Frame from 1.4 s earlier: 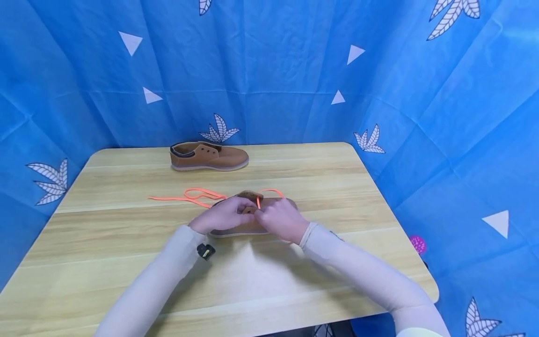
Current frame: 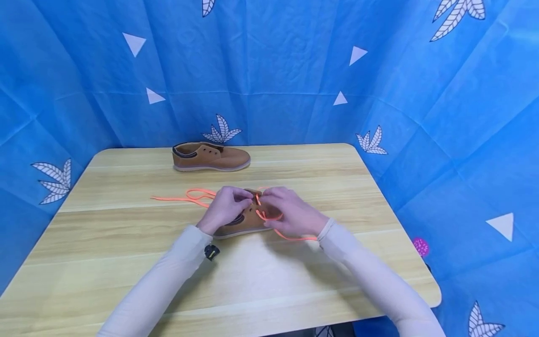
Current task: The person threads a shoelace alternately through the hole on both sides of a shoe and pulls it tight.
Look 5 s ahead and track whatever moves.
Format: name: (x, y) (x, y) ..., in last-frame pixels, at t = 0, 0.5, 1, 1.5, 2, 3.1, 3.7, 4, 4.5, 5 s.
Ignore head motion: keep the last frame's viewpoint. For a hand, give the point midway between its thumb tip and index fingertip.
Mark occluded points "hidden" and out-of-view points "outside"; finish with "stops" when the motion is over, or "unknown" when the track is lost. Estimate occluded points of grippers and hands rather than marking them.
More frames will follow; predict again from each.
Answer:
orange shoelace: (261, 214) (263, 217) (259, 221) (258, 216) (257, 214) (254, 207) stops
left hand: (249, 200) (249, 200) (247, 197) (238, 185) (232, 176) (209, 150) (200, 147) (197, 153) (199, 171) (203, 178)
right hand: (259, 212) (274, 211) (272, 214) (271, 214) (270, 210) stops

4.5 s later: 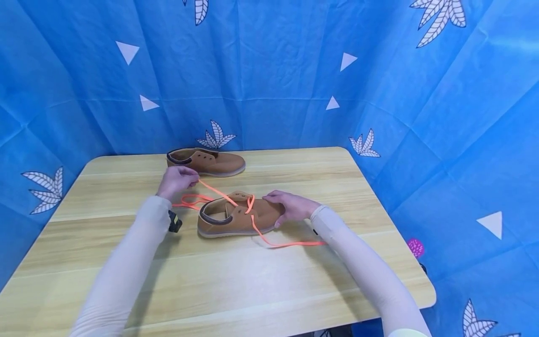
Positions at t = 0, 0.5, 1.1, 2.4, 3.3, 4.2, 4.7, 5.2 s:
orange shoelace: (250, 208) (250, 208) (251, 210) (254, 201) (243, 192) (245, 195) (248, 206) (248, 206)
left hand: (193, 176) (198, 183) (237, 192) (255, 202) (234, 158) (232, 148) (245, 158) (241, 162)
right hand: (265, 212) (273, 205) (270, 248) (252, 192) (242, 211) (252, 184) (241, 161) (240, 164)

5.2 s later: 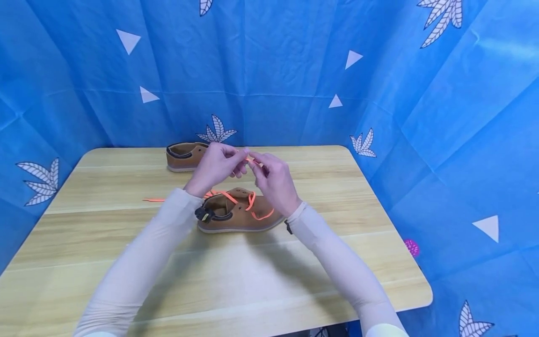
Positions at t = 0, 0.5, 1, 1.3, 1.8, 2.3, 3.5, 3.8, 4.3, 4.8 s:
left hand: (244, 157) (241, 171) (238, 196) (238, 195) (237, 196) (237, 192) (235, 201) (231, 203) (225, 217) (222, 243)
right hand: (244, 159) (247, 158) (243, 173) (245, 182) (244, 187) (244, 190) (249, 189) (263, 193) (262, 211) (263, 212)

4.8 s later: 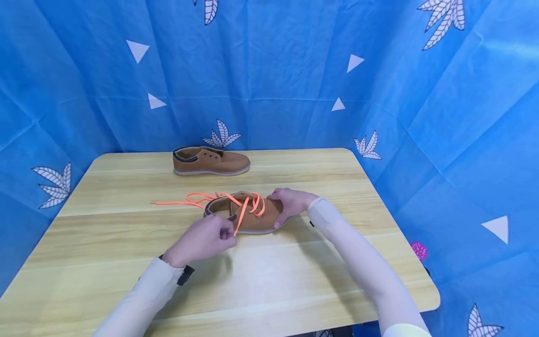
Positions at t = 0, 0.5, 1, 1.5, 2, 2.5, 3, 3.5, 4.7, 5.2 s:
left hand: (227, 243) (214, 257) (206, 262) (207, 263) (210, 263) (208, 263) (206, 263) (210, 265) (214, 266) (220, 262)
right hand: (267, 214) (267, 214) (265, 212) (253, 197) (250, 196) (252, 199) (257, 198) (256, 198) (256, 208) (240, 210)

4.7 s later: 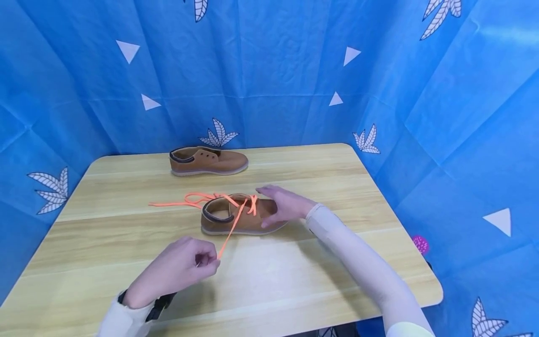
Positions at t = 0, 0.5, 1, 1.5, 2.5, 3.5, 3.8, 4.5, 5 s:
orange shoelace: (251, 203) (242, 208) (240, 211) (236, 220) (251, 202) (250, 205) (250, 206) (250, 209) (251, 211)
left hand: (210, 268) (216, 264) (213, 260) (210, 250) (226, 209) (235, 216) stops
right hand: (254, 208) (237, 210) (236, 212) (231, 218) (232, 192) (238, 196) (238, 202) (239, 205) (240, 209)

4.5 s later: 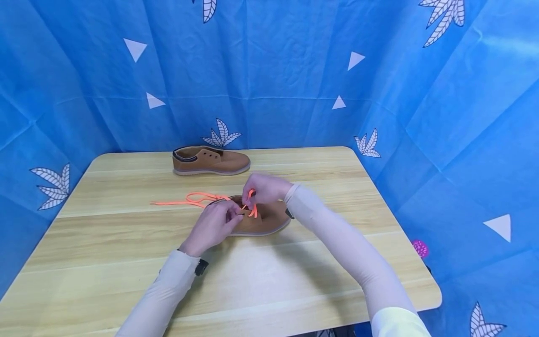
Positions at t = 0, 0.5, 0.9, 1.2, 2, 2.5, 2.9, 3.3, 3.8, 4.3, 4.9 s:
left hand: (238, 219) (238, 218) (239, 219) (239, 219) (235, 220) (235, 222) (233, 225) (225, 236) (215, 245) (205, 252) (206, 270)
right hand: (243, 205) (244, 209) (244, 212) (244, 212) (237, 194) (263, 212) (262, 218) stops

